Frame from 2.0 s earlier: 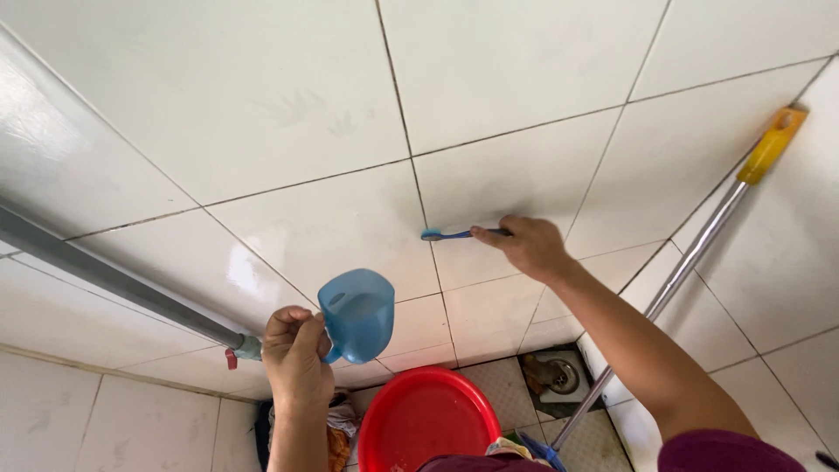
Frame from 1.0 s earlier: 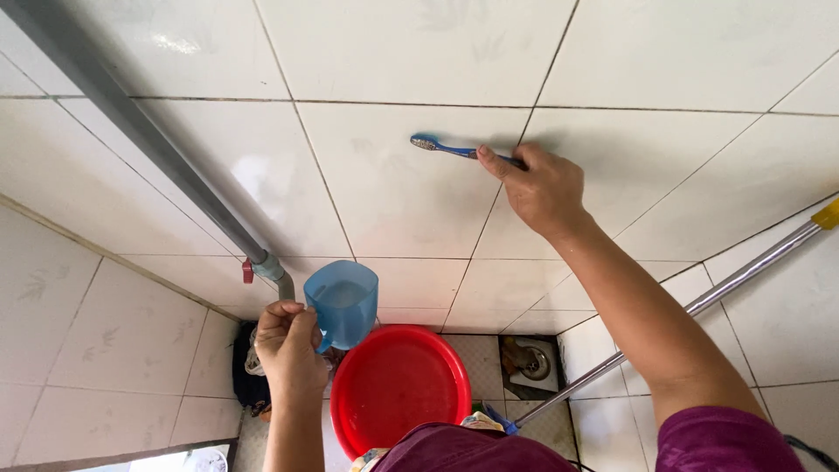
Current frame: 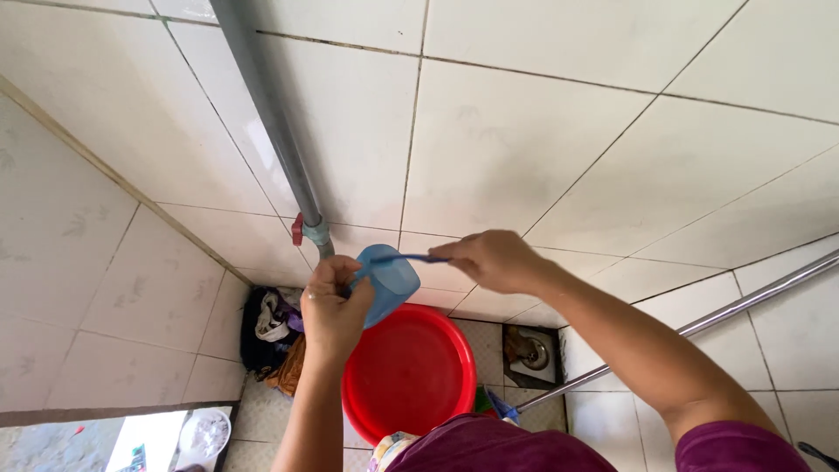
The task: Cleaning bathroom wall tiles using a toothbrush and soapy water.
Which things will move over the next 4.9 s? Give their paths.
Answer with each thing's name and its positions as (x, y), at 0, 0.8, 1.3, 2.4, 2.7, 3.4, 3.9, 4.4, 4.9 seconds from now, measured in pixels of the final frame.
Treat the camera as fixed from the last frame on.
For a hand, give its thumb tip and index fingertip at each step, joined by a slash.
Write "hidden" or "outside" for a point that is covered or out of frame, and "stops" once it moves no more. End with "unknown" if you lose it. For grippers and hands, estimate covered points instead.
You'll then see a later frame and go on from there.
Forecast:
blue toothbrush: (419, 258) (478, 125) (499, 77) (357, 57) (353, 89) (391, 34) (469, 197) (457, 301) (555, 125)
translucent blue plastic mug: (385, 281) (366, 274) (366, 269) (366, 260) (358, 259) (352, 260) (374, 278) (419, 298) (415, 287)
left hand: (364, 279)/(358, 267) (334, 276)/(325, 277) (337, 276)/(329, 276) (333, 268)/(327, 270) (331, 268)/(325, 271) (327, 273)/(321, 278) (349, 285)/(340, 286) (402, 298)/(397, 287) (385, 293)/(376, 288)
right hand: (450, 265)/(433, 257) (519, 124)/(489, 114) (522, 100)/(503, 87) (403, 37)/(360, 29) (391, 63)/(356, 64) (439, 50)/(401, 36) (500, 192)/(473, 186) (475, 302)/(468, 301) (555, 175)/(544, 152)

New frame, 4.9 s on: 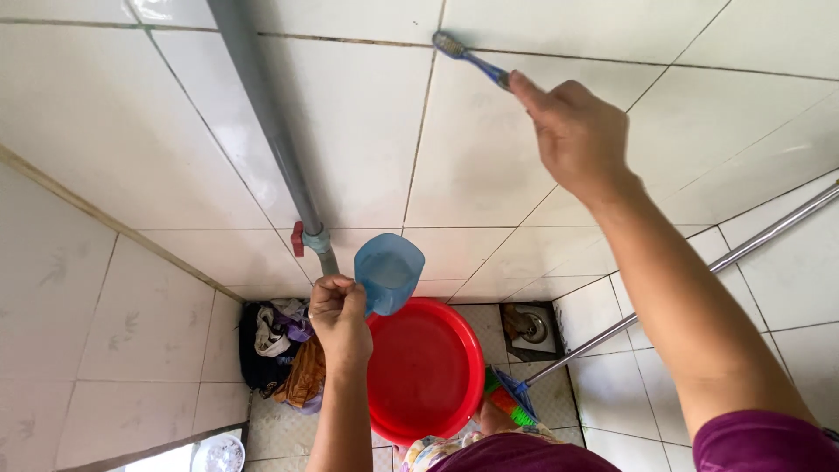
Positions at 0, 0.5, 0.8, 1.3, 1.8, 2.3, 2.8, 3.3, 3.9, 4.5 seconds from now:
blue toothbrush: (503, 79) (470, 137) (469, 96) (437, 252) (448, 179) (445, 181) (439, 156) (441, 237) (513, 90) (497, 141)
translucent blue plastic mug: (388, 273) (381, 273) (381, 276) (388, 280) (376, 279) (369, 289) (370, 288) (379, 269) (387, 261) (392, 266)
left hand: (359, 286)/(347, 284) (350, 291)/(339, 291) (354, 291)/(342, 293) (372, 291)/(363, 285) (349, 295)/(336, 289) (339, 307)/(327, 305) (342, 307)/(330, 304) (361, 278)/(352, 270) (355, 277)/(344, 273) (359, 283)/(348, 282)
right hand: (511, 133)/(496, 110) (504, 141)/(479, 138) (488, 116)/(472, 111) (462, 245)/(442, 241) (482, 196)/(457, 184) (466, 185)/(457, 185) (463, 164)/(466, 162) (467, 237)/(447, 229) (534, 128)/(518, 106) (522, 140)/(518, 141)

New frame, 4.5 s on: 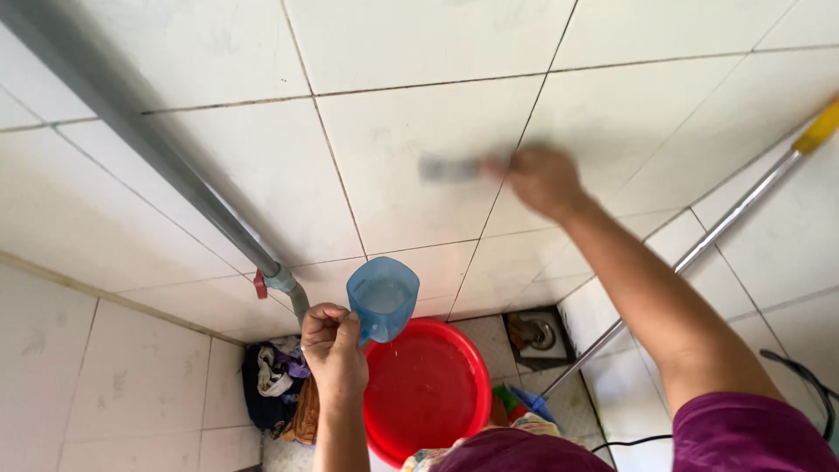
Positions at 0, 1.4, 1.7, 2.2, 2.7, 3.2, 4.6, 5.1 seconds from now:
blue toothbrush: (477, 168) (436, 131) (436, 203) (471, 212) (470, 289) (461, 175) (465, 270) (577, 28)
translucent blue plastic mug: (381, 298) (343, 289) (344, 294) (378, 292) (429, 291) (410, 270) (407, 292) (379, 255)
left hand: (351, 316)/(340, 316) (310, 308)/(300, 315) (310, 310)/(297, 317) (340, 301)/(330, 300) (398, 277)/(394, 269) (367, 276)/(358, 279) (375, 280)/(372, 271) (332, 258)/(324, 258)
right hand: (500, 165)/(497, 166) (472, 158)/(439, 153) (452, 200)/(450, 199) (490, 210)/(473, 202) (490, 277)/(470, 277) (514, 176)/(484, 163) (486, 268)/(472, 267) (551, 101)/(558, 54)

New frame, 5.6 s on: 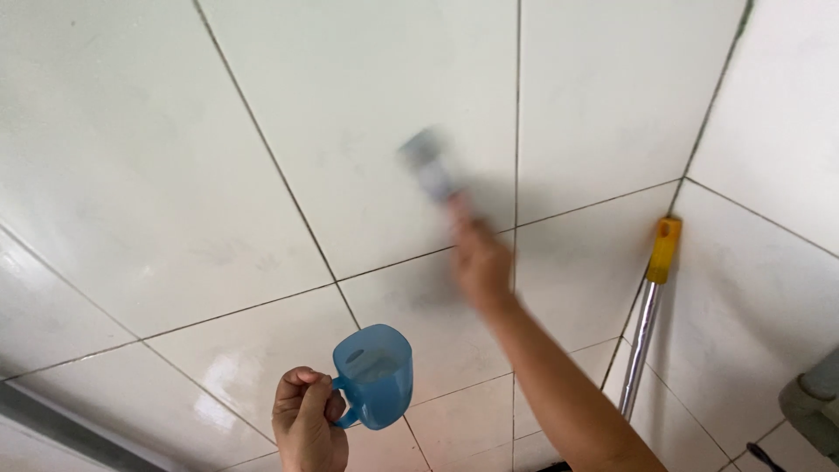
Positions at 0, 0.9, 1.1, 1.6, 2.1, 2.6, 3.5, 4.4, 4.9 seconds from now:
blue toothbrush: (450, 197) (366, 230) (473, 115) (466, 43) (452, 311) (427, 228) outside outside outside
translucent blue plastic mug: (374, 375) (373, 368) (371, 370) (360, 370) (376, 366) (371, 373) (368, 363) (374, 364) (374, 356)
left hand: (324, 379)/(314, 378) (325, 370)/(315, 371) (323, 368)/(313, 368) (310, 369)/(299, 371) (336, 351)/(326, 343) (320, 362)/(312, 359) (312, 353)/(301, 353) (321, 365)/(312, 367) (322, 363)/(314, 362)
right hand: (467, 228)/(460, 197) (408, 247)/(382, 219) (453, 174)/(444, 146) (457, 103)/(462, 54) (489, 300)/(466, 300) (461, 237)/(432, 225) (429, 23)/outside outside (519, 49)/outside

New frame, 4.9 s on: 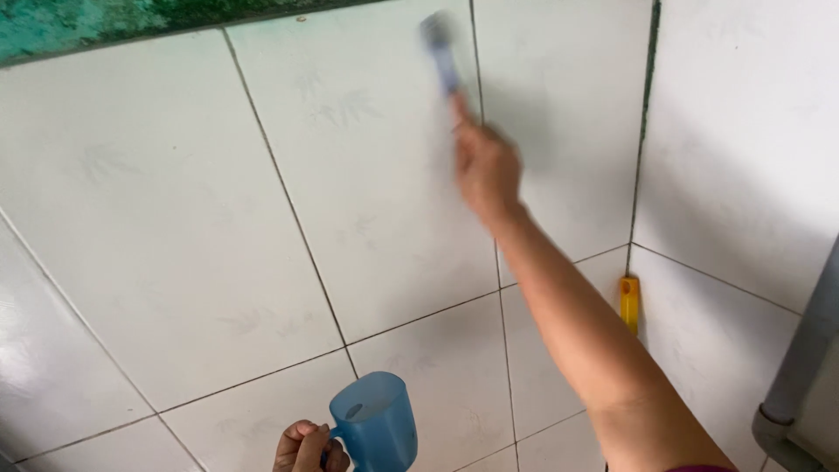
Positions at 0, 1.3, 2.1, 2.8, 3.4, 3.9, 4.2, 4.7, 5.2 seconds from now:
blue toothbrush: (452, 89) (478, 403) (499, 325) outside outside outside outside (222, 345) (221, 149)
translucent blue plastic mug: (375, 421) (423, 450) (454, 421) (406, 439) (367, 449) outside outside (381, 420) (412, 310)
left hand: (323, 431)/(314, 430) (391, 437)/(384, 427) (416, 430)/(405, 429) (344, 451)/(375, 471) outside outside outside (221, 362)/(216, 333) (217, 201)/(196, 136)
right hand: (471, 130)/(467, 89) (511, 388)/(485, 391) (539, 330)/(525, 317) outside/(413, 420) outside/(371, 401) outside/(324, 434) outside/(312, 450) outside/(393, 376) (407, 369)/(433, 267)

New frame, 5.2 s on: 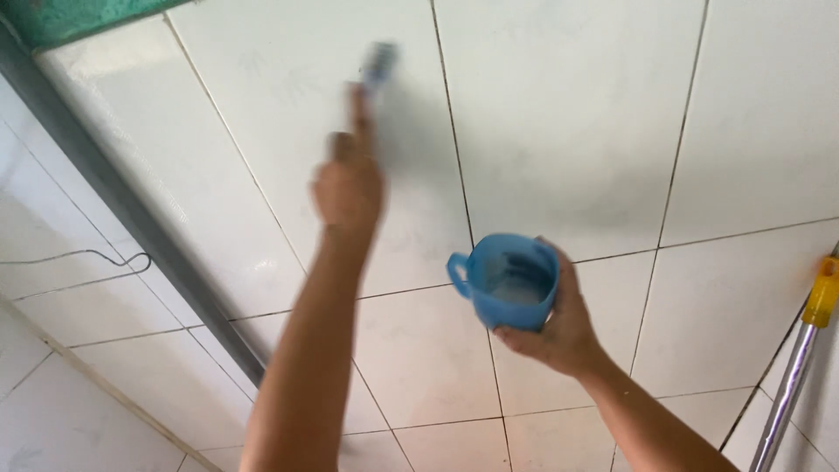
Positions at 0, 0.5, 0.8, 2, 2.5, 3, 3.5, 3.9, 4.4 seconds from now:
blue toothbrush: (362, 102) (332, 100) (189, 108) (391, 367) (432, 378) (436, 360) (378, 235) (420, 153) (335, 125)
translucent blue plastic mug: (513, 281) (522, 265) (521, 270) (497, 312) (488, 362) (494, 379) (515, 390) (536, 406) (572, 409)
left hand: (350, 150)/(345, 88) (341, 142)/(322, 91) (232, 137)/(187, 92) (388, 347)/(398, 326) (426, 383)/(435, 370) (444, 378)/(447, 377) (370, 256)/(376, 231) (389, 161)/(400, 127) (350, 135)/(349, 111)
right hand: (499, 335)/(541, 243) (510, 313)/(545, 225) (509, 317)/(541, 227) (501, 364)/(506, 273) (495, 416)/(496, 323) (499, 431)/(500, 341) (518, 436)/(520, 353) (532, 450)/(541, 366) (563, 446)/(583, 367)

